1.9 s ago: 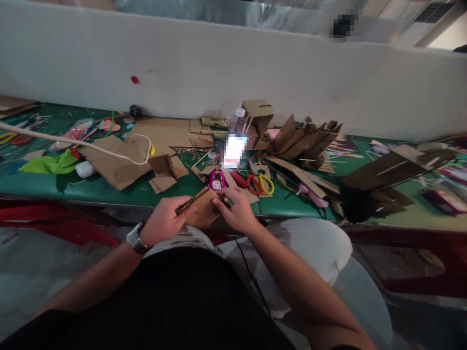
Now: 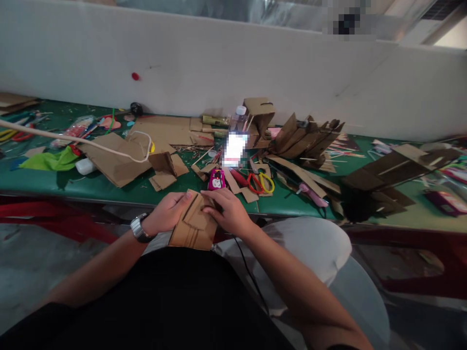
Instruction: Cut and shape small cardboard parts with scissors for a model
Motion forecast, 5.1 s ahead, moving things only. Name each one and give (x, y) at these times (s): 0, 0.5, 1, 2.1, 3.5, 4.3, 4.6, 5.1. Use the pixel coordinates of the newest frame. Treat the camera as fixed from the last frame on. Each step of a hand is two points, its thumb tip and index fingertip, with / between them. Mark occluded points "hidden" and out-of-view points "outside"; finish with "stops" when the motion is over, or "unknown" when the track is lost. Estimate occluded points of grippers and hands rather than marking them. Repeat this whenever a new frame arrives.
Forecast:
larger rectangular cardboard piece: (193, 229) (204, 199) (201, 220) (197, 226) (207, 210) (206, 215) stops
small cardboard template piece: (198, 212) (217, 186) (203, 203) (201, 212) (208, 208) (210, 213) (212, 214) (208, 214)
left hand: (195, 193)/(191, 211) (189, 198)/(188, 198) (189, 195)/(185, 208) (195, 199)/(201, 207) (206, 218)/(202, 220) (202, 215)/(206, 218) (204, 217)/(206, 220) (206, 222)/(207, 218)
right hand: (202, 209)/(199, 193) (224, 185)/(223, 177) (209, 199)/(207, 186) (209, 207)/(199, 187) (221, 210)/(210, 206) (214, 225)/(204, 211) (209, 224)/(204, 210) (214, 218)/(208, 212)

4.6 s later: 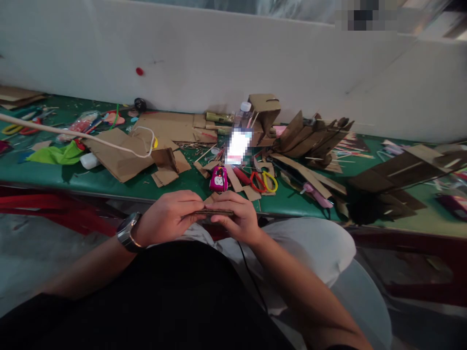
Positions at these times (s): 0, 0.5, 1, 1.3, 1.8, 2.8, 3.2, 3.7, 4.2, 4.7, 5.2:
larger rectangular cardboard piece: (207, 213) (206, 214) (206, 219) (206, 227) (204, 232) (203, 235) (205, 238) (205, 221) (183, 176) (213, 181) (205, 185)
small cardboard template piece: (213, 211) (209, 210) (206, 205) (204, 212) (201, 216) (199, 219) (198, 223) (193, 213) (172, 186) (202, 192) (197, 198)
left hand: (205, 214)/(207, 217) (207, 218)/(209, 215) (198, 202)/(196, 205) (204, 211)/(199, 212) (203, 210)/(198, 213) (205, 209)/(199, 214) (209, 221)/(204, 221) (202, 205)/(203, 207) (164, 177)/(172, 171) (196, 185)/(202, 185) (198, 189)/(200, 187)
right hand: (210, 220)/(205, 207) (215, 215)/(209, 209) (211, 207)/(214, 208) (204, 216)/(215, 217) (204, 221)/(219, 223) (205, 219)/(221, 222) (207, 221)/(224, 224) (224, 192)/(226, 200) (215, 190)/(216, 177) (206, 197)/(208, 188) (203, 210)/(204, 198)

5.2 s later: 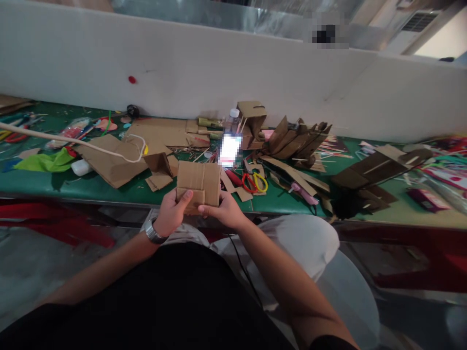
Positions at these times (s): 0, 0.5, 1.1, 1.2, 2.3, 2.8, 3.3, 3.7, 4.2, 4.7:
larger rectangular cardboard piece: (198, 187) (199, 188) (189, 183) (186, 178) (178, 161) (185, 167) (190, 171) stops
small cardboard template piece: (191, 199) (192, 201) (184, 198) (183, 191) (177, 174) (183, 180) (188, 184) stops
red and yellow handled scissors: (250, 179) (250, 179) (250, 179) (250, 178) (213, 204) (210, 209) (209, 212) stops
left hand: (192, 191)/(194, 189) (192, 192)/(196, 192) (189, 187)/(191, 190) (187, 181)/(188, 184) (180, 164)/(180, 164) (187, 170)/(187, 169) (192, 174)/(193, 175) stops
right hand: (197, 210)/(198, 200) (196, 209)/(200, 202) (243, 167)/(237, 171) (250, 175)/(254, 169) (213, 217)/(212, 199) (210, 218)/(204, 207) (205, 221)/(203, 211) (202, 215)/(204, 212) stops

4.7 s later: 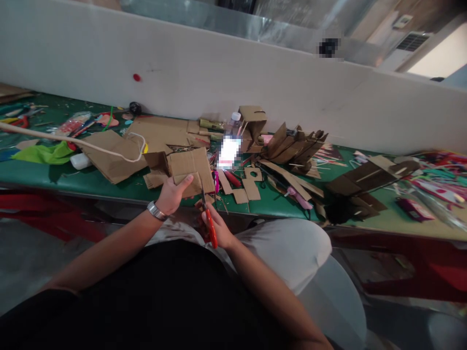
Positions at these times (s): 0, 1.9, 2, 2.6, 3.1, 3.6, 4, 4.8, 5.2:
larger rectangular cardboard piece: (190, 172) (198, 177) (198, 179) (197, 180) (197, 180) (198, 181) (202, 185) (199, 182) (203, 186)
small cardboard template piece: (188, 185) (192, 190) (193, 191) (192, 192) (192, 192) (193, 194) (196, 196) (192, 195) (197, 199)
left hand: (194, 175)/(194, 176) (199, 181)/(199, 180) (201, 182)/(200, 180) (199, 183)/(198, 182) (199, 183)/(199, 184) (201, 185)/(200, 185) (204, 188)/(205, 190) (199, 187)/(200, 186) (205, 193)/(205, 188)

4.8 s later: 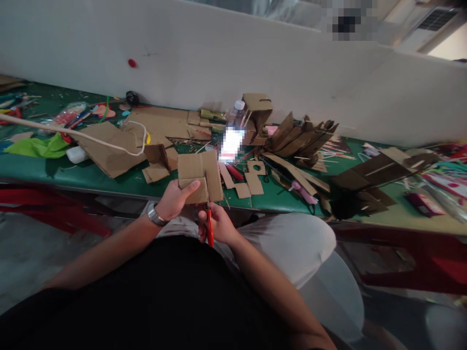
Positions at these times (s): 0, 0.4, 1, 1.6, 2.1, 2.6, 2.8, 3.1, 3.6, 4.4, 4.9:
larger rectangular cardboard piece: (200, 177) (204, 181) (204, 180) (202, 180) (202, 180) (205, 181) (204, 181) (204, 182) (193, 197) (205, 196) (205, 202)
small cardboard template piece: (193, 191) (197, 195) (196, 193) (195, 193) (194, 194) (194, 195) (193, 194) (192, 196) (176, 207) (192, 207) (196, 219)
red and yellow handled scissors: (209, 209) (213, 213) (211, 210) (210, 211) (211, 211) (209, 210) (209, 209) (209, 222) (237, 197) (227, 201) (222, 208)
left hand: (200, 182)/(201, 181) (206, 188)/(206, 183) (205, 186)/(206, 183) (204, 187)/(204, 183) (203, 186)/(204, 183) (202, 182)/(203, 188) (201, 181)/(203, 188) (197, 181)/(204, 188) (182, 199)/(192, 196) (202, 200)/(205, 198) (202, 210)/(208, 210)
right hand: (194, 212)/(196, 209) (203, 208)/(200, 222) (196, 216)/(200, 216) (198, 215)/(200, 219) (195, 218)/(198, 219) (196, 212)/(200, 216) (194, 214)/(198, 215) (200, 213)/(202, 207) (221, 197)/(228, 196) (209, 209)/(216, 197) (210, 218)/(207, 200)

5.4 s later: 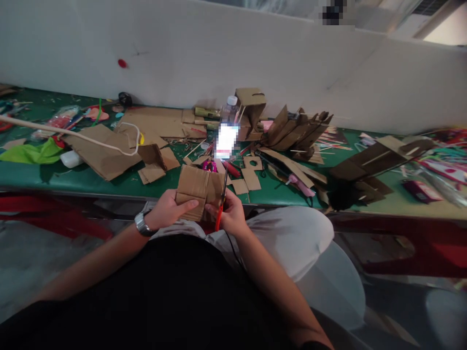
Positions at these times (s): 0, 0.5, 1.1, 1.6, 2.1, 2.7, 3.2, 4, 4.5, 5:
larger rectangular cardboard piece: (200, 193) (200, 194) (198, 196) (199, 194) (199, 198) (201, 197) (214, 187) (209, 189) (208, 192) (203, 189)
small cardboard template piece: (190, 206) (189, 207) (188, 210) (188, 208) (191, 211) (191, 210) (206, 197) (197, 199) (195, 199) (188, 194)
red and yellow handled scissors: (222, 201) (224, 201) (224, 201) (223, 200) (222, 201) (223, 200) (236, 192) (231, 195) (226, 203) (233, 197)
left hand: (200, 202)/(201, 196) (198, 204)/(199, 195) (197, 204)/(200, 198) (198, 203)/(200, 197) (201, 206)/(201, 201) (202, 203)/(202, 199) (197, 209)/(194, 184) (200, 201)/(196, 189) (197, 197)/(201, 187) (189, 189)/(193, 181)
right hand: (203, 209)/(212, 198) (204, 210)/(207, 197) (203, 210)/(207, 194) (205, 209)/(210, 196) (201, 209)/(206, 192) (200, 209)/(208, 191) (217, 192)/(224, 183) (209, 198)/(219, 184) (205, 200)/(217, 186) (214, 194)/(222, 189)

